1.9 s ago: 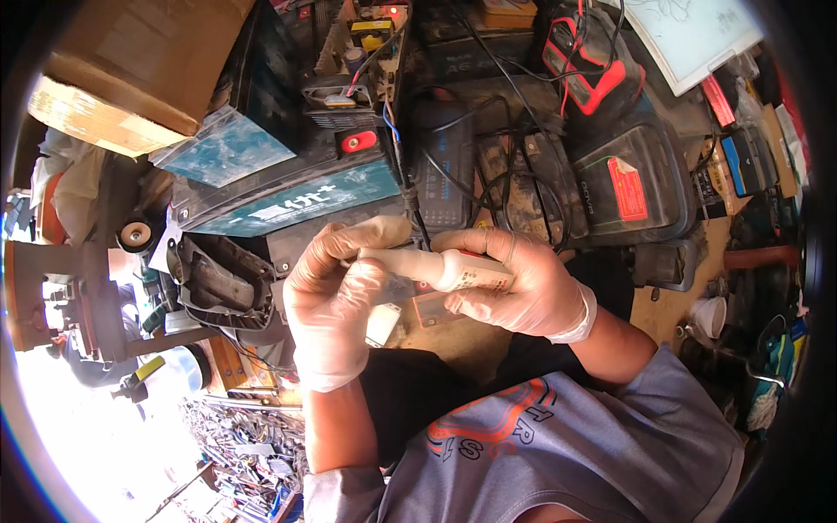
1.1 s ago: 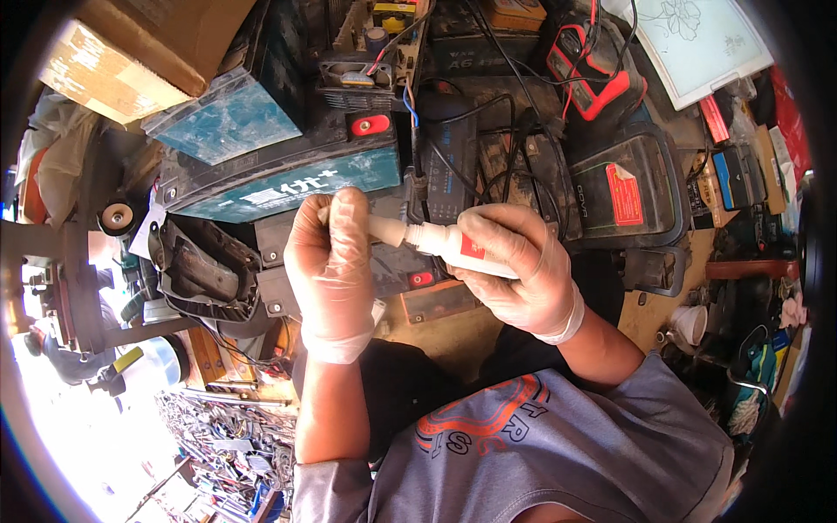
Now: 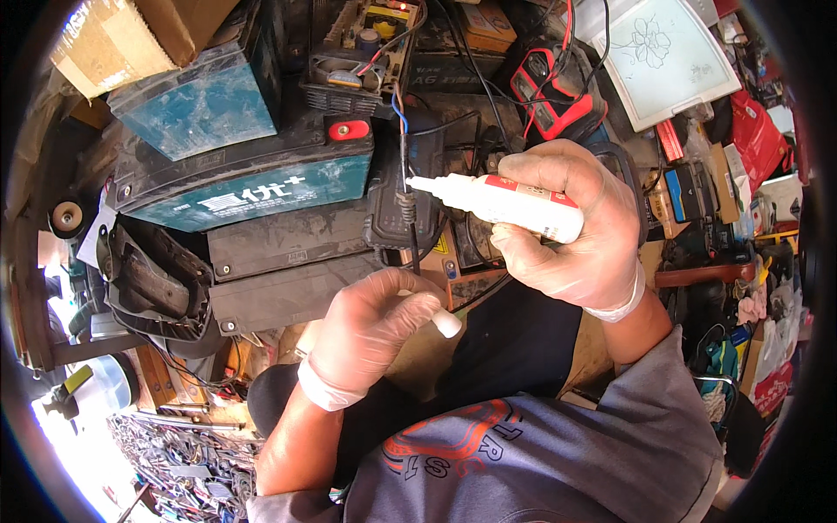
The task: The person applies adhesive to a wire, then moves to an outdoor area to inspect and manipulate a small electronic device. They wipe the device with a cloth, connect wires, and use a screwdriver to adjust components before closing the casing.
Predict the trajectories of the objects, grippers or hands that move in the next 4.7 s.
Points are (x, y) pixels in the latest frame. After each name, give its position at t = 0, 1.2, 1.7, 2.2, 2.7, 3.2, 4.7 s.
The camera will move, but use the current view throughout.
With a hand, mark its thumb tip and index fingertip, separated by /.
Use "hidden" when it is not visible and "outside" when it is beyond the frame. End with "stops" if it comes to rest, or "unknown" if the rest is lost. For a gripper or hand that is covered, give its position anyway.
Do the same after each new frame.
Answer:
white glue bottle with red label: (515, 204) (514, 208) (551, 168) (526, 151) (522, 156) (518, 139) (454, 264)
white glue bottle cap: (445, 323) (446, 326) (449, 338) (453, 348) (451, 349) (452, 349) (323, 261)
black charger cable with strain relief: (411, 229) (413, 228) (416, 231) (418, 232) (419, 231) (419, 232) (385, 216)
left hand: (431, 299)/(434, 294) (436, 303)/(438, 302) (443, 318)/(440, 306) (445, 328)/(449, 325) (446, 330)/(448, 318) (446, 331)/(448, 325) (276, 249)/(298, 254)
right hand: (506, 217)/(518, 163) (506, 215)/(514, 168) (541, 186)/(542, 122) (517, 162)/(515, 117) (507, 171)/(511, 122) (497, 151)/(504, 102) (462, 285)/(457, 236)

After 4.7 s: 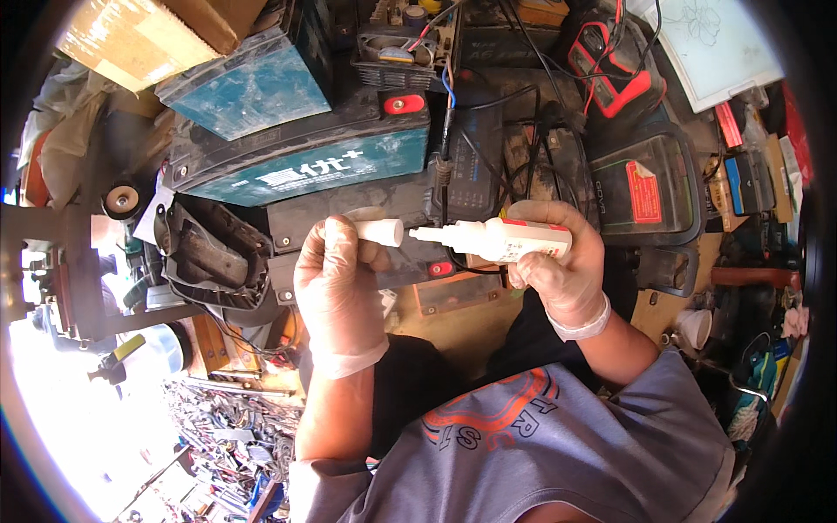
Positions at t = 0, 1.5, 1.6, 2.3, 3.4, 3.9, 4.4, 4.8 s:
white glue bottle with red label: (510, 241) (484, 281) (482, 281) (321, 209) (324, 202) (365, 188) stops
white glue bottle cap: (379, 233) hidden hidden hidden hidden (316, 189) stops
black charger cable with strain relief: (443, 190) hidden hidden (440, 200) (461, 208) (476, 213) stops
left hand: (333, 222)/(355, 226) (438, 267)/(407, 263) (435, 277)/(404, 273) (282, 209)/(273, 212) (301, 196)/(278, 180) (466, 185)/(450, 183) (452, 178)/(460, 177) (447, 179)/(454, 168)
right hand: (518, 262)/(515, 212) (520, 236)/(477, 246) (522, 236)/(473, 261) (446, 245)/(451, 219) (461, 248)/(445, 246) (460, 249)/(457, 241) (463, 255)/(461, 256) (460, 255)/(461, 253)

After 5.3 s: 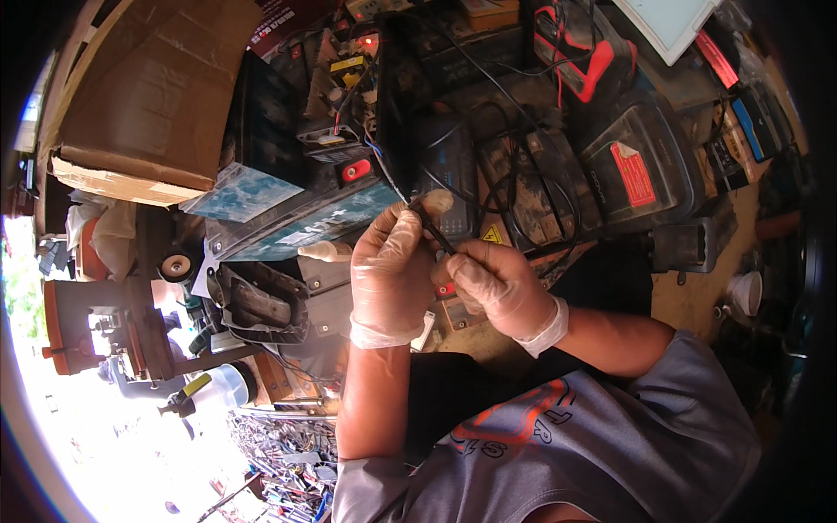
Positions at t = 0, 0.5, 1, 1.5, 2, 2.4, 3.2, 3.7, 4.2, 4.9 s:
white glue bottle with red label: (328, 251) (328, 251) (328, 251) (328, 251) (328, 251) (328, 251) (328, 251) (328, 251) (322, 252) (447, 288)
black charger cable with strain relief: (433, 230) (433, 237) (428, 236) (424, 232) (423, 232) (419, 232) (415, 231) (426, 255) (414, 245) (407, 250)
left hand: (405, 222)/(424, 202) (397, 214)/(419, 196) (385, 209)/(410, 191) (379, 205)/(403, 185) (381, 201)/(393, 186) (381, 203)/(412, 179) (349, 221)/(388, 201) (347, 294)/(329, 283) (349, 256)/(329, 252) (466, 313)/(444, 259)
right hand: (451, 265)/(446, 284) (446, 269)/(448, 274) (447, 277)/(440, 285) (447, 278)/(443, 283) (448, 277)/(444, 288) (447, 277)/(440, 286) (440, 280)/(433, 265) (448, 293)/(445, 254) (446, 297)/(441, 271) (458, 307)/(444, 269)

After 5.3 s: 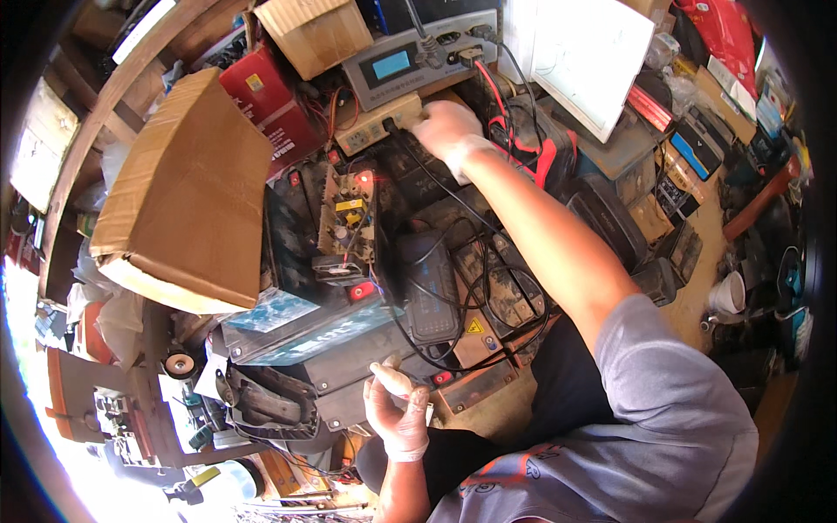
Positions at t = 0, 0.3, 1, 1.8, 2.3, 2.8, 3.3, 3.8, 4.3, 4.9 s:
white glue bottle with red label: (395, 382) (398, 387) (393, 379) (384, 386) (380, 386) (350, 389) hidden (34, 260) hidden hidden
white glue bottle cap: (378, 370) (385, 372) (377, 366) (364, 373) (361, 377) hidden hidden hidden hidden hidden
left hand: (427, 388)/(389, 363) (423, 394)/(391, 372) (419, 389)/(385, 365) (411, 392)/(363, 367) (409, 395)/(366, 371) (386, 393)/(345, 379) unknown
right hand: (405, 122)/(424, 127) (389, 127)/(404, 133) (467, 37)/(478, 40) (461, 34)/(484, 42) (462, 35)/(491, 43) (482, 79)/(493, 73) (560, 260)/(558, 235) (614, 323)/(622, 303) (499, 258)/(510, 257) (397, 232)/(404, 238)

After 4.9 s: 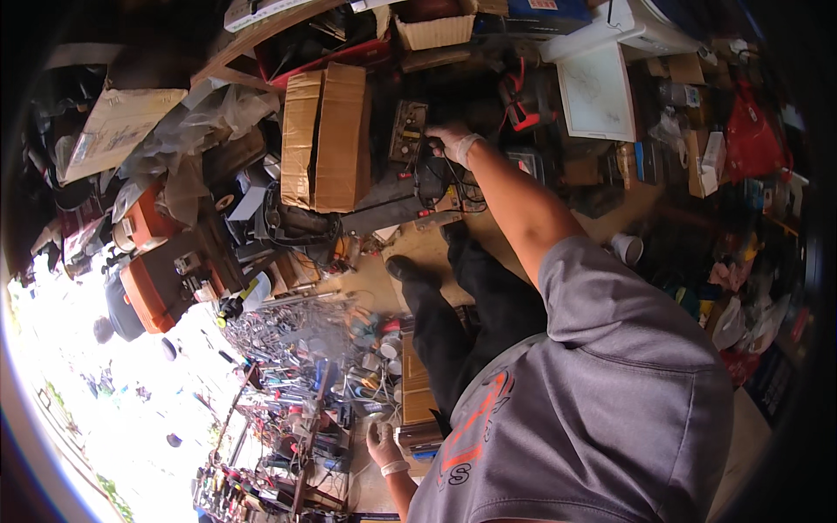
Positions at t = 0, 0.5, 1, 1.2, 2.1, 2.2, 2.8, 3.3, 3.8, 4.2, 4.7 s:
open black charger with exposed circuit board: (409, 132) (440, 130) (614, 148) (648, 176) (141, 514) (138, 506) (130, 446) (114, 435) (123, 430) (137, 422) (158, 410)
black charger cable with strain relief: hidden hidden hidden hidden (197, 513) (192, 507) (156, 446) (136, 430) (138, 420) (145, 403) (160, 386)
left hand: (386, 425)/(372, 421) (402, 424)/(388, 420) (393, 414)/(385, 407) (396, 421)/(387, 417) (319, 440)/(318, 435) (318, 438)/(317, 433) (310, 425)/(321, 421) (243, 412)/(252, 409) (230, 384)/(238, 380) (203, 384)/(211, 379) (192, 355)/(197, 350)
right hand: (422, 128)/(425, 131) (456, 116)/(450, 123) (618, 140)/(603, 123) (675, 137)/(643, 115) (132, 508)/(123, 499) (123, 498)/(123, 496) (121, 416)/(126, 417) (103, 415)/(106, 416) (114, 421)/(118, 422) (128, 419)/(134, 420) (153, 407)/(156, 405)

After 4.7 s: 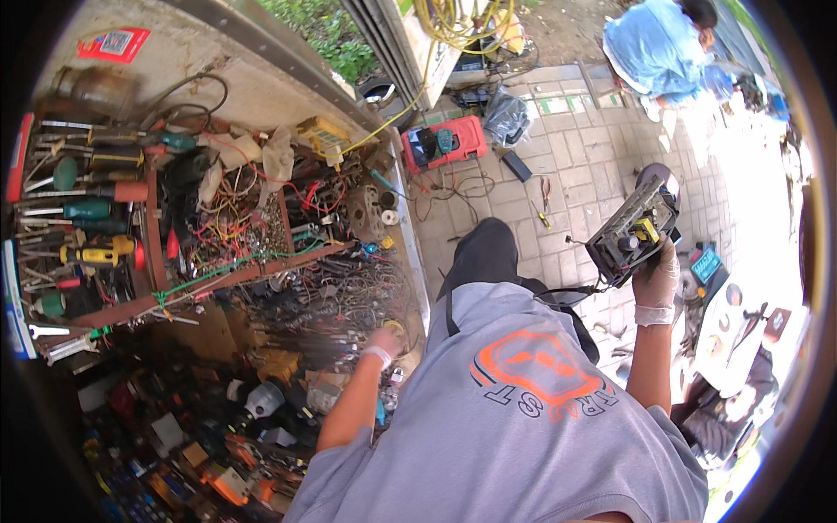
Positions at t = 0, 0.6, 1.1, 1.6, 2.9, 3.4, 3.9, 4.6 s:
open black charger with exposed circuit board: (634, 230) (548, 162) (474, 178) (495, 161) (760, 181) (777, 216) (781, 186) (773, 103)
black charger cable with strain relief: (573, 290) (525, 263) (482, 239) (494, 238) (736, 136) (787, 147) (783, 141) (768, 92)
left hand: (407, 338)/(401, 335) (485, 286)/(467, 269) (493, 281)/(450, 269) (501, 249)/(489, 226) (730, 146)/(732, 151) (779, 127)/(779, 135) (778, 125)/(777, 131) (766, 90)/(766, 94)
right hand: (664, 235)/(651, 227) (571, 145)/(565, 153) (494, 153)/(490, 161) (521, 144)/(513, 151) (765, 199)/(764, 192) (779, 230)/(779, 224) (783, 197)/(783, 192) (777, 108)/(774, 108)

